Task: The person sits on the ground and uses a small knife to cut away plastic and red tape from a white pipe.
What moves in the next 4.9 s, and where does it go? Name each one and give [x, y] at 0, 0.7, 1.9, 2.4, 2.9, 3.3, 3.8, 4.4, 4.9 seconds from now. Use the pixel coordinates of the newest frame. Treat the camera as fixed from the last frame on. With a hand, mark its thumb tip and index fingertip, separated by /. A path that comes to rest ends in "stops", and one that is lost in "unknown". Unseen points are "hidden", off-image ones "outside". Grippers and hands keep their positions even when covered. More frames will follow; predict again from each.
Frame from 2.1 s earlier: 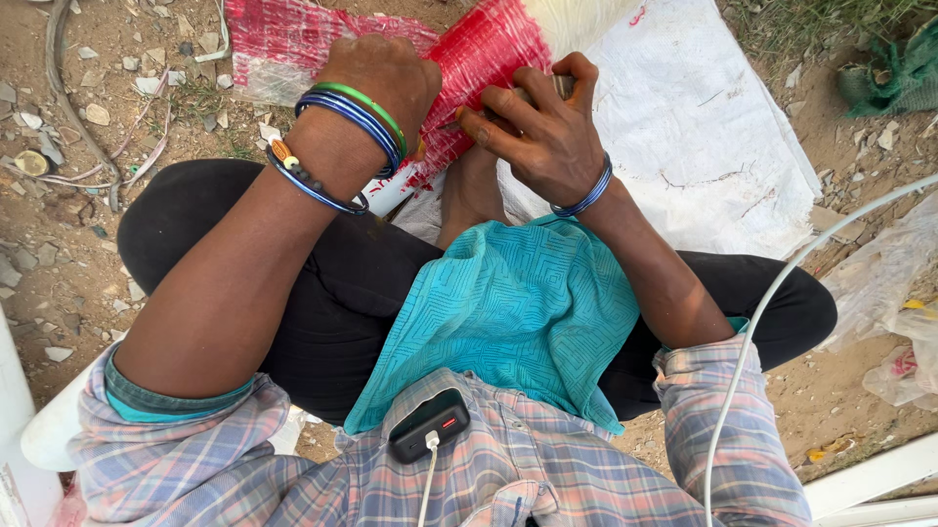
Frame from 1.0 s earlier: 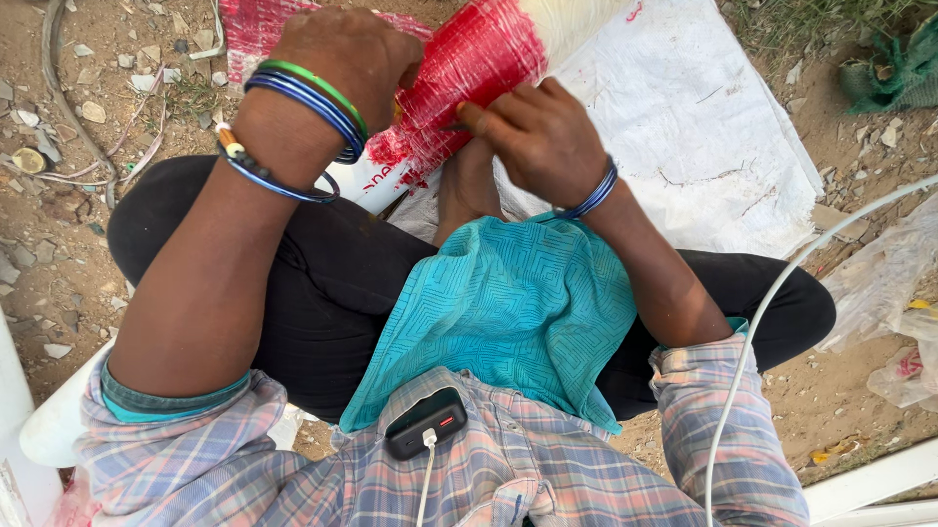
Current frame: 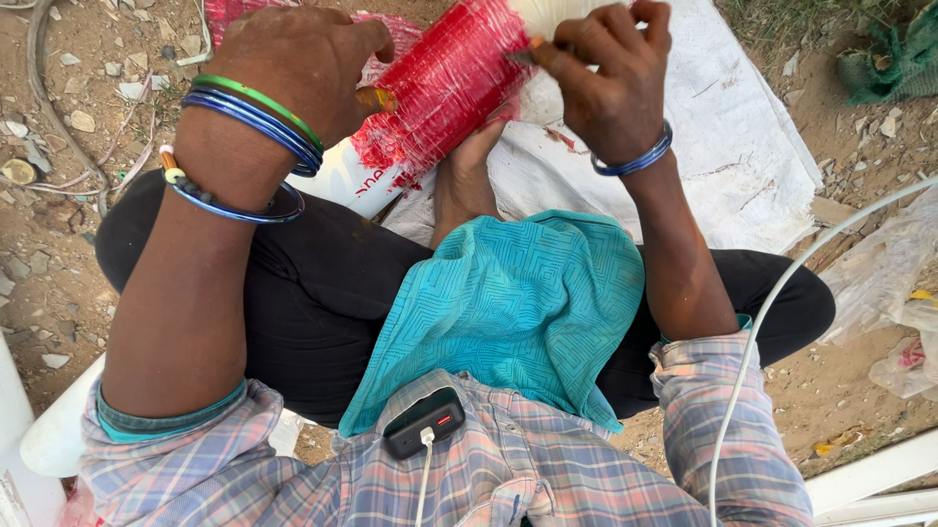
small knife: [545, 54] [503, 103] hidden hidden hidden [573, 51] [572, 52] [570, 53] hidden
white pipe with red tape: [440, 88] [446, 78] [453, 82] [457, 83] [465, 80] [462, 81] [454, 87] stops
left hand: [376, 100]/[377, 43] [385, 109]/[389, 44] [383, 114]/[381, 41] [396, 86]/[403, 69] [400, 118]/[390, 95] [404, 110]/[396, 99] [393, 86]/[371, 69] [399, 97]/[402, 93] [393, 123]/[415, 97]
right hand: [549, 54]/[535, 47] [468, 124]/[455, 106] [634, 12]/[615, 10] [568, 18]/[566, 20] [547, 28]/[546, 10] [544, 28]/[544, 16] [544, 25]/[542, 23] [542, 29]/[540, 27] [540, 33]/[538, 31]

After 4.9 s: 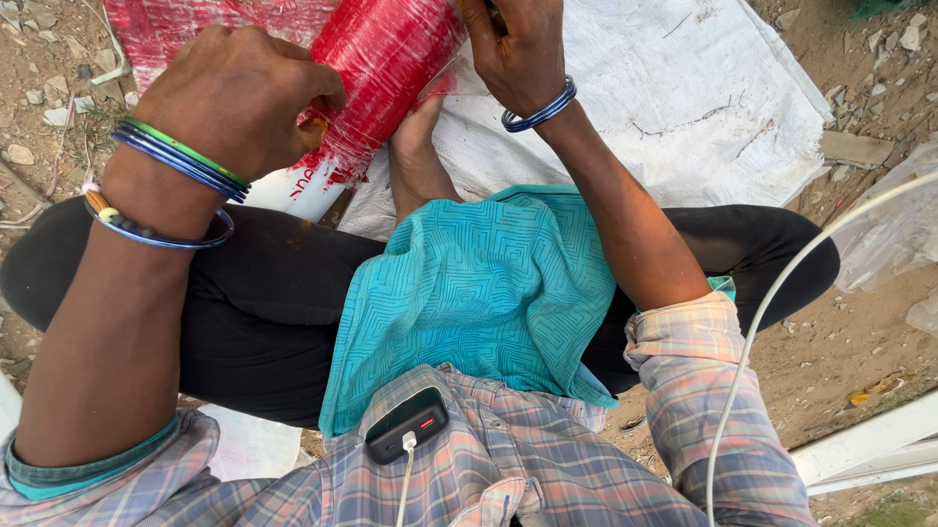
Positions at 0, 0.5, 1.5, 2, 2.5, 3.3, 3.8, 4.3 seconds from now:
small knife: hidden hidden hidden hidden hidden [486, 14] [477, 9] outside
left hand: [317, 119]/[335, 88] [324, 106]/[336, 85] [321, 17]/outside [371, 56]/[354, 36] [348, 29]/[333, 7] [368, 41]/[358, 9] [357, 39]/[360, 11] [344, 36]/outside
right hand: [461, 1]/outside outside outside outside outside [467, 30]/[453, 31] [448, 22]/[438, 28] outside

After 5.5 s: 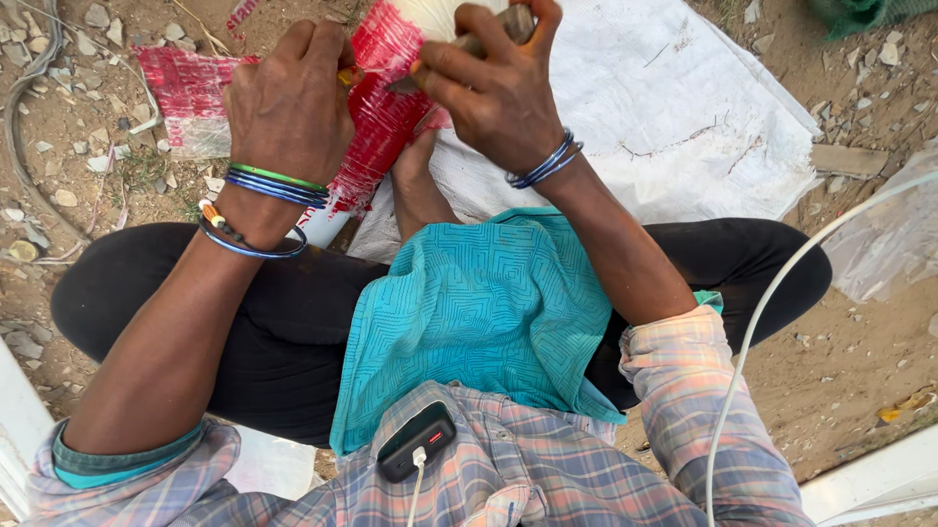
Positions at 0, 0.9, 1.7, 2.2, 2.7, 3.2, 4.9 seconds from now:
small knife: [462, 54] hidden [529, 7] [524, 2] outside [451, 84] [454, 15]
white pipe with red tape: [378, 110] [383, 112] [386, 115] [386, 121] [358, 128] [369, 141] [389, 103]
left hand: [329, 72]/[335, 54] [395, 105]/[365, 55] [404, 103]/[379, 47] [394, 73]/[384, 54] [352, 32]/[336, 21] [341, 67]/[354, 43] [365, 35]/[363, 33]
right hand: [444, 74]/[440, 76] outside outside outside [498, 4]/outside [464, 95]/[454, 74] [476, 8]/outside

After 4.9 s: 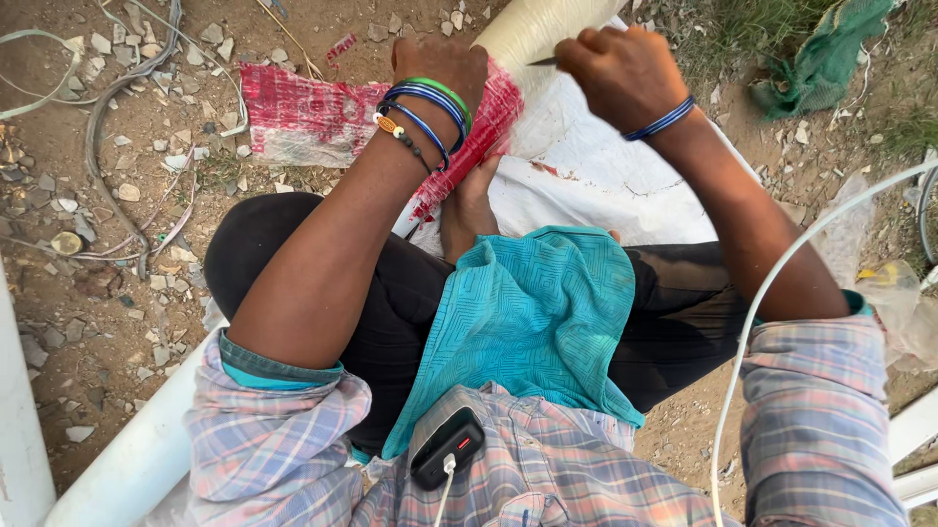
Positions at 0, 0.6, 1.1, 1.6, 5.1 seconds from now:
small knife: [554, 62] [536, 20] hidden hidden hidden
white pipe with red tape: [472, 129] [477, 121] [480, 120] [479, 118] [486, 143]
left hand: [466, 72]/[460, 72] [466, 99]/[451, 88] [458, 97]/[448, 79] [461, 95]/[450, 93] [527, 77]/[530, 69]
right hand: [572, 58]/[564, 49] [545, 19]/[537, 6] [567, 37]/[553, 34] [594, 52]/[581, 51] [653, 54]/[643, 50]

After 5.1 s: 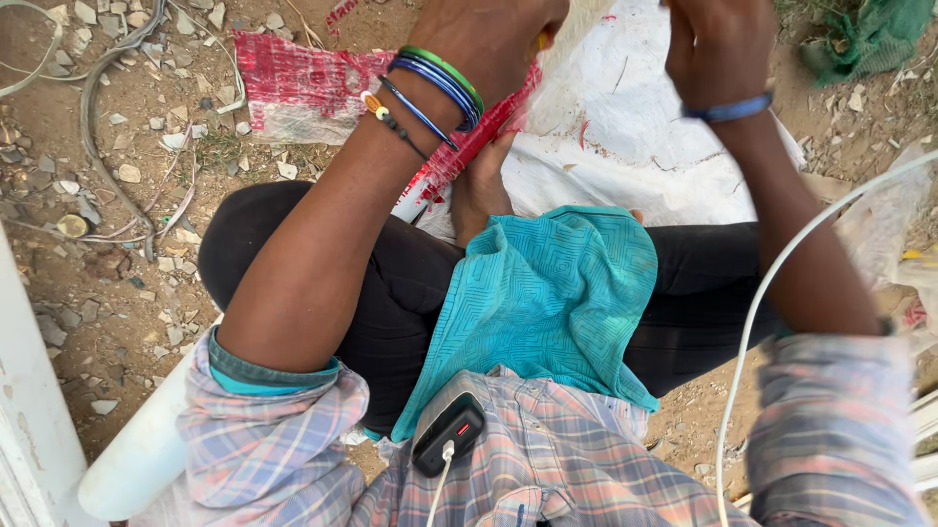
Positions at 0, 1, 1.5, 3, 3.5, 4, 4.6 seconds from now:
small knife: hidden [635, 52] [625, 57] [615, 59] [610, 57] [601, 54] [602, 63]
white pipe with red tape: [484, 114] [469, 104] [492, 101] hidden [427, 91] [446, 109] [455, 101]
left hand: [527, 38]/[530, 28] outside [570, 28]/outside unknown
right hand: [675, 5]/[662, 1] [633, 53]/[629, 39] [620, 59]/[617, 45] [608, 60]/[606, 48] [603, 58]/[601, 42] [590, 56]/[590, 42] [593, 68]/[593, 54]

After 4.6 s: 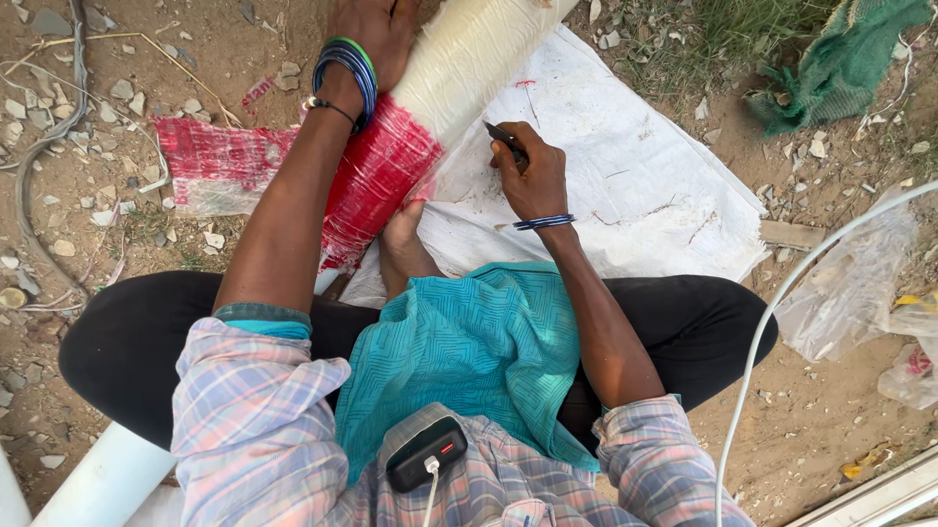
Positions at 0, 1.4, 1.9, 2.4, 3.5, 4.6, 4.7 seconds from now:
small knife: [504, 139] [456, 191] [418, 206] [381, 221] [381, 221] [414, 186] [453, 188]
white pipe with red tape: [374, 179] [383, 176] [389, 148] stops
left hand: outside/[402, 22] [365, 149]/[349, 127] [385, 137]/[384, 111] [374, 142]/[372, 121] [384, 165]/[381, 117] [369, 142]/[369, 114] [364, 139]/[367, 106]
right hand: [496, 144]/[496, 132] [457, 189]/[447, 176] [397, 203]/[376, 199] [377, 218]/[378, 202] [378, 218]/[383, 178] [408, 181]/[415, 171] [430, 174]/[439, 176]

